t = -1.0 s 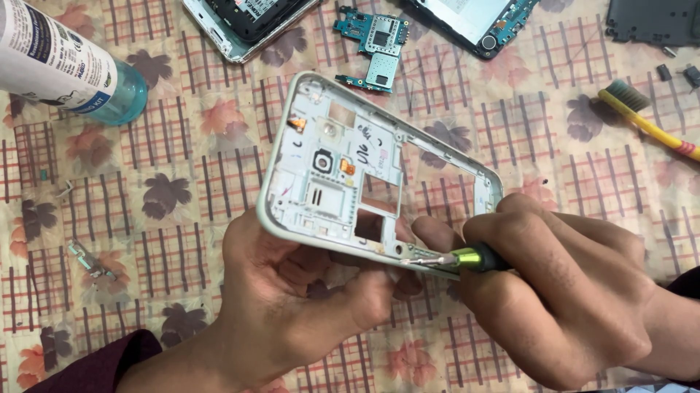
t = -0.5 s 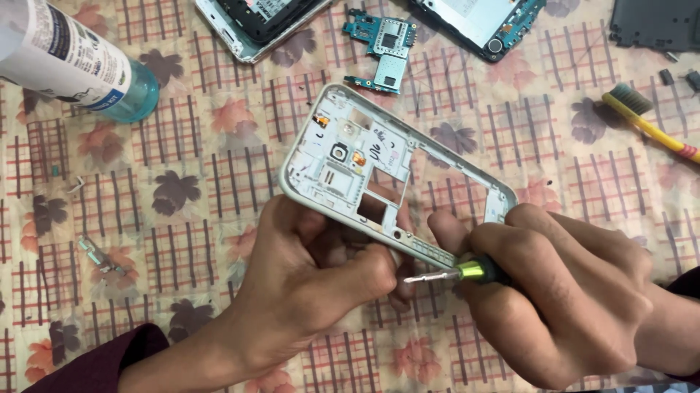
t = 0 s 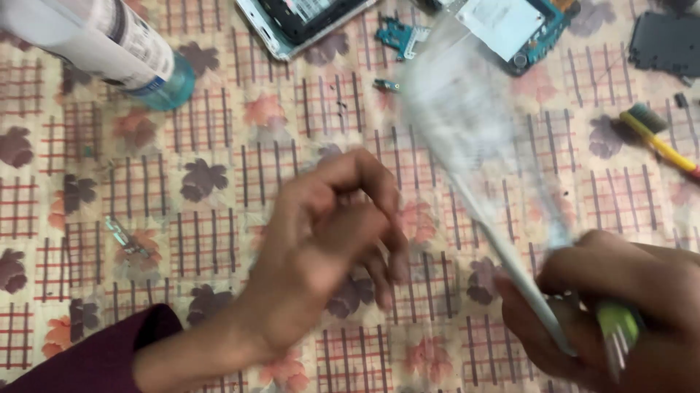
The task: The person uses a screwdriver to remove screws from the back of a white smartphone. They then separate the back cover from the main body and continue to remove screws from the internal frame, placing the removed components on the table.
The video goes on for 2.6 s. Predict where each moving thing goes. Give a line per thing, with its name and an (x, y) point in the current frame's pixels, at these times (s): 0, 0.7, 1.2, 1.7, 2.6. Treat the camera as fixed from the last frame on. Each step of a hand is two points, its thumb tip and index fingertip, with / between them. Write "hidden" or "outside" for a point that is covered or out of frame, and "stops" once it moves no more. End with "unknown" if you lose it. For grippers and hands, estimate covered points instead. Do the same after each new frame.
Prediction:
white smartphone frame: (492, 180) (440, 212) (425, 209) (420, 200) (427, 232)
green and black screwdriver: (617, 327) (531, 194) (492, 198) (492, 211) (494, 162)
left hand: (392, 213)/(396, 220) (431, 245)/(443, 229) (419, 208)/(398, 212) (447, 259)/(435, 244) (400, 239)/(433, 197)
right hand: (504, 293)/(537, 285) (506, 270)/(542, 269) (469, 263)/(511, 259) (436, 262)/(506, 253) (492, 235)/(505, 224)

